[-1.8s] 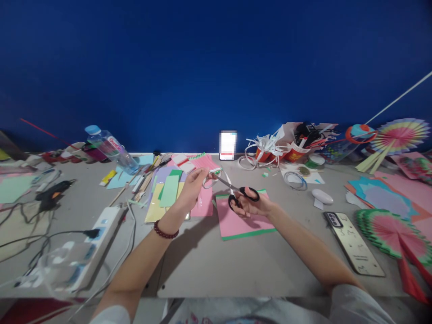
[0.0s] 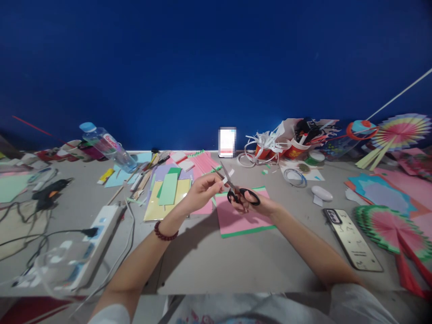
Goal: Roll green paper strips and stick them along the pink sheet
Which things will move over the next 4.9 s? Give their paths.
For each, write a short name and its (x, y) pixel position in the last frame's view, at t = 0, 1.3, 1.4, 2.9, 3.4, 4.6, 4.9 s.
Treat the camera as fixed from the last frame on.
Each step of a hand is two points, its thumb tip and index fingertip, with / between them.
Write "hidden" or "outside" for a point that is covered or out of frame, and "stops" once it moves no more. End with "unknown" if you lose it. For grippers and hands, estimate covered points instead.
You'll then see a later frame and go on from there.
black-handled scissors: (234, 189) (233, 188) (233, 188) (243, 179) stops
light green paper strip: (223, 181) (222, 179) (222, 181) (217, 175) (214, 173) (225, 180) (227, 183)
left hand: (223, 182)/(221, 192) (223, 181)/(219, 191) (224, 182)/(220, 192) (219, 187)/(216, 192) (211, 181)/(212, 184) (226, 182)/(224, 182) (227, 184)/(226, 183)
right hand: (245, 194)/(233, 201) (242, 193)/(233, 200) (244, 192)/(233, 201) (242, 184)/(248, 184) (243, 183)/(250, 182) (230, 177)/(233, 179) (229, 182)/(230, 184)

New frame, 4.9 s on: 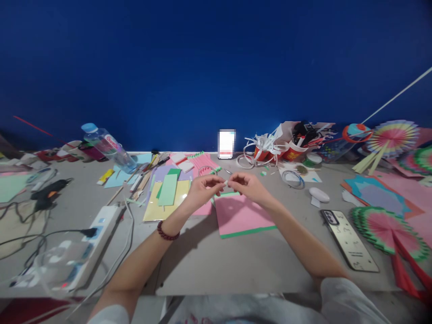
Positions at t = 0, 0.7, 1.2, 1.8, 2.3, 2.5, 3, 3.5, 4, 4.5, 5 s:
left hand: (227, 184)/(226, 183) (221, 180)/(219, 180) (225, 188)/(227, 190) (223, 187)/(225, 188) (220, 185)/(222, 186) (219, 185)/(221, 186) (216, 183)/(219, 183) (219, 179)/(215, 183) (228, 192)/(226, 195) (226, 185)/(227, 194) (222, 185)/(223, 189)
right hand: (228, 183)/(230, 185) (251, 170)/(249, 165) (233, 184)/(232, 187) (235, 181)/(233, 184) (239, 178)/(240, 180) (242, 177)/(242, 178) (246, 174)/(246, 176) (247, 175)/(247, 177) (229, 193)/(230, 194) (233, 187)/(233, 191) (236, 186)/(234, 190)

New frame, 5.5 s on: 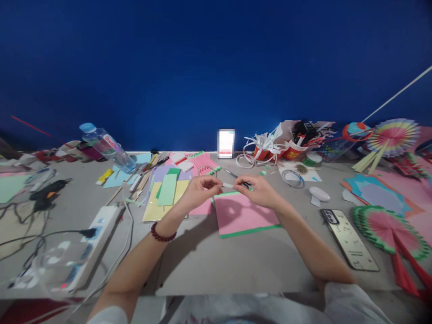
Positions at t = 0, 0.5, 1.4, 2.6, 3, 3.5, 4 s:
light green paper strip: (228, 185) (226, 183) (230, 196) stops

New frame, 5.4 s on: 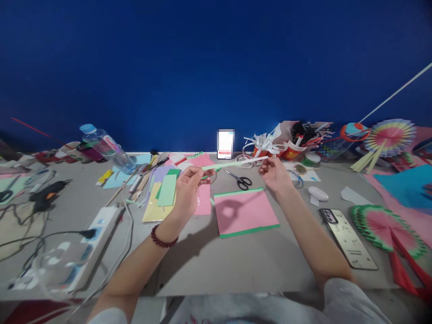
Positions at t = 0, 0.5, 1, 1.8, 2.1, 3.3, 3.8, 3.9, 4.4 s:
light green paper strip: (211, 167) (207, 164) (207, 165) (212, 169) (213, 170) (221, 195) (225, 191) stops
white tape backing strip: (248, 161) (322, 117) (262, 143) hidden hidden hidden hidden hidden hidden
left hand: (205, 170)/(201, 176) (199, 166)/(195, 172) (199, 165)/(195, 172) (204, 169)/(200, 175) (204, 170)/(198, 176) (223, 191)/(221, 194) (224, 194)/(223, 189) stops
right hand: (266, 156)/(269, 160) (315, 138)/(314, 138) (264, 148)/(263, 147) (227, 179)/(223, 165) (225, 184)/(224, 181) (228, 195)/(225, 195) (234, 195)/(224, 188) (235, 194)/(225, 186) (232, 191)/(225, 186)

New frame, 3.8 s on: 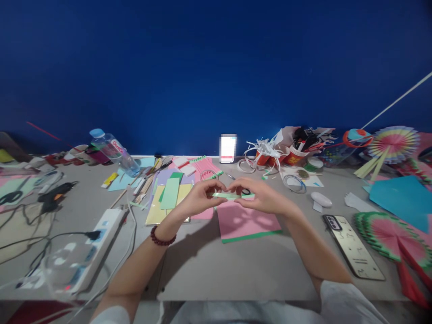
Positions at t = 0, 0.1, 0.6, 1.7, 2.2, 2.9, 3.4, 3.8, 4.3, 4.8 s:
light green paper strip: (227, 195) (227, 194) (229, 194) (227, 188) (223, 186) (229, 192) (228, 191) (226, 190) (226, 188) (230, 183)
left hand: (227, 198)/(226, 193) (226, 197)/(225, 193) (229, 196)/(227, 193) (226, 192)/(223, 188) (225, 188)/(221, 186) (228, 194)/(226, 190) (227, 193)/(225, 190) (226, 192)/(225, 189) (227, 192)/(226, 180) (226, 189)/(225, 186)
right hand: (236, 200)/(227, 192) (238, 199)/(228, 191) (235, 196)/(228, 190) (236, 189)/(234, 187) (238, 187)/(231, 187) (236, 187)/(237, 194) (240, 181)/(231, 186) (234, 190)/(230, 189) (236, 188)/(230, 187) (236, 192)/(231, 172)

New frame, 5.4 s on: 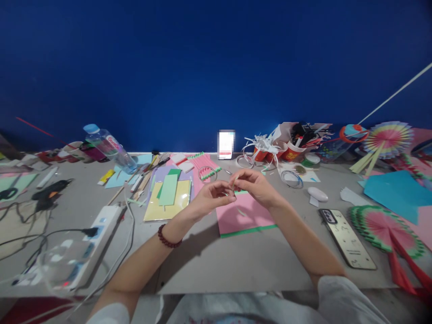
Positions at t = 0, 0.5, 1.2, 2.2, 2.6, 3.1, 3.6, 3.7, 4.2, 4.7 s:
light green paper strip: (236, 202) (253, 193) (241, 225) (297, 268) (306, 252) (269, 221) (250, 219) (254, 217) (228, 213) (230, 213)
pink sheet with green edges: (245, 213) (245, 213) (245, 209) (263, 239) (260, 246) (262, 246) (260, 241) stops
left hand: (237, 199)/(234, 191) (230, 212)/(231, 212) (251, 219)/(250, 220) (267, 270)/(267, 244) (261, 248)/(259, 226) (250, 248)/(246, 224) (245, 239)/(243, 223) (242, 239)/(240, 227) (238, 238)/(239, 223) (235, 232)/(236, 226)
right hand: (235, 181)/(235, 182) (253, 188)/(252, 188) (255, 211)/(256, 210) (284, 236)/(286, 235) (292, 228)/(293, 228) (274, 214)/(274, 213) (243, 213)/(243, 212) (240, 212)/(240, 211) (229, 213)/(227, 206) (229, 211)/(230, 204)

